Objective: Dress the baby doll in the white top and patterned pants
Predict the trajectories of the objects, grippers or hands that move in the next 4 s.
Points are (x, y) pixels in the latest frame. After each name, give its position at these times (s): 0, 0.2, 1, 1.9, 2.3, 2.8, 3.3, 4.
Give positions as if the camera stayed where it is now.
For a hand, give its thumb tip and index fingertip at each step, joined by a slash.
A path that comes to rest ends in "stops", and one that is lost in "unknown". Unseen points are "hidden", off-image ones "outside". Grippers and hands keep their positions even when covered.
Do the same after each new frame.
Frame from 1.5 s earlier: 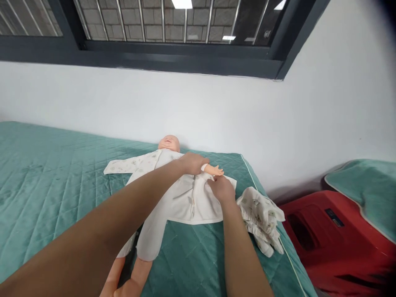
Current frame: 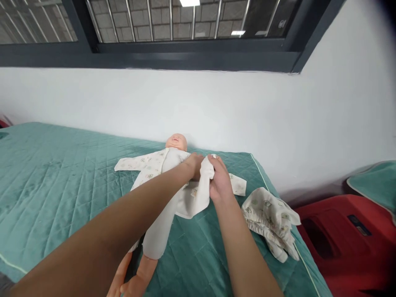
white long-sleeved baby top: (183, 177) (181, 174) (168, 170) (159, 171) (163, 174) (161, 176) (162, 177) (166, 174)
right hand: (207, 155)/(212, 161) (193, 161)/(197, 157) (165, 183)/(170, 188) (163, 183)/(159, 172) (188, 185)/(191, 179) (177, 210)/(183, 191) (190, 214)/(186, 192) (188, 178)/(187, 171)

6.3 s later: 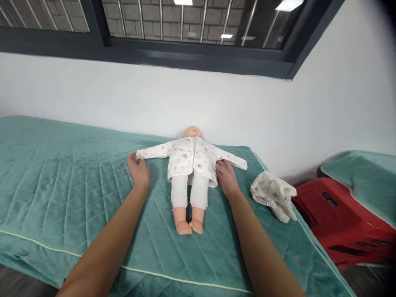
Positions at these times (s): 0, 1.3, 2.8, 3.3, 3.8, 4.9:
patterned baby pants: (273, 195) (273, 195) (273, 195) (273, 195) (273, 195) (211, 208)
left hand: (142, 160)/(136, 152) (178, 172)/(179, 167) (151, 174)/(150, 172) (153, 174)/(152, 171) (152, 174)/(151, 172) (203, 222)/(206, 192)
right hand: (216, 166)/(220, 158) (207, 178)/(204, 172) unknown

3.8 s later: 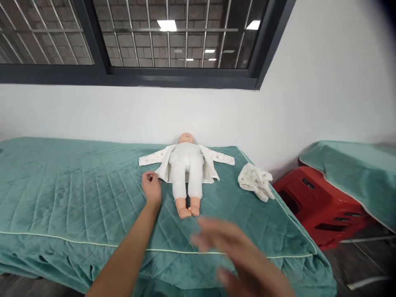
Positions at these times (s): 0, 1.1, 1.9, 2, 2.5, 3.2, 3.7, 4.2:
patterned baby pants: (256, 181) (204, 194) (159, 199) (161, 198) (171, 212) (173, 218) (183, 213) (186, 217)
left hand: (155, 174)/(154, 172) (195, 192)/(196, 173) (139, 135)/(144, 135) (144, 156)/(152, 158) (164, 164)/(176, 168) (166, 186)/(173, 181) (177, 194)/(184, 186) (180, 199)/(188, 194)
right hand: (220, 270)/(206, 240) (198, 166)/(203, 166) (152, 142)/(176, 142) (158, 143)/(182, 145) (172, 206)/(175, 198) (175, 216)/(168, 206) (186, 168)/(177, 168) (188, 174)/(179, 173)

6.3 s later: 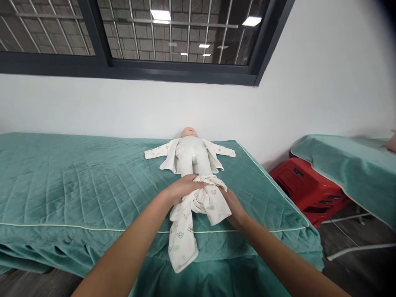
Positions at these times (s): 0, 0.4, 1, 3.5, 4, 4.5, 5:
patterned baby pants: (197, 208) (197, 197) (196, 180) (192, 177) (194, 173) (193, 171) (196, 169)
left hand: (211, 185)/(212, 184) (211, 168)/(210, 170) (203, 154)/(202, 155) (190, 153)/(189, 154) (195, 152)/(194, 152) (192, 151)/(191, 152) (191, 150)/(194, 152)
right hand: (213, 187)/(209, 183) (215, 175)/(210, 173) unknown

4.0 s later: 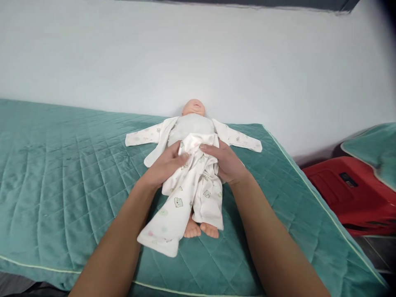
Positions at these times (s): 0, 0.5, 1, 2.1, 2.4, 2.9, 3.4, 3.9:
patterned baby pants: (189, 188) (187, 183) (194, 180) (193, 227) (203, 241) (189, 230) (189, 222) (185, 201)
left hand: (194, 149)/(194, 145) (189, 146)/(190, 145) (189, 145)/(194, 145) (177, 241)/(181, 211) (201, 287)/(192, 246) (163, 233)/(163, 230) (170, 210)/(170, 204) (165, 177)/(167, 169)
right hand: (200, 145)/(193, 141) (190, 154)/(190, 144) (197, 152)/(192, 141) (186, 193)/(190, 184) (194, 207)/(191, 191) (189, 210)/(188, 190) (187, 198)/(187, 189) (185, 175)/(186, 176)

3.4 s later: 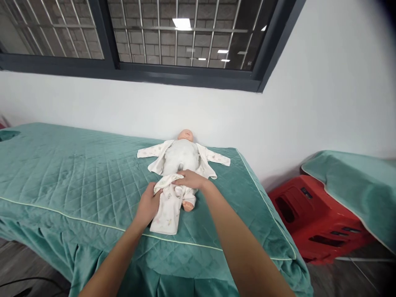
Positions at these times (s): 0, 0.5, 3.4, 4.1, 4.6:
patterned baby pants: (172, 199) (172, 190) (175, 179) (174, 178) (178, 178)
left hand: (162, 188)/(162, 187) (161, 174)/(163, 170) (176, 159)/(178, 161) (177, 157)/(171, 160) (168, 148)/(164, 152)
right hand: (172, 183)/(173, 182) (172, 171)/(174, 174) (185, 154)/(181, 160) (181, 161)/(181, 161) (195, 152)/(197, 155)

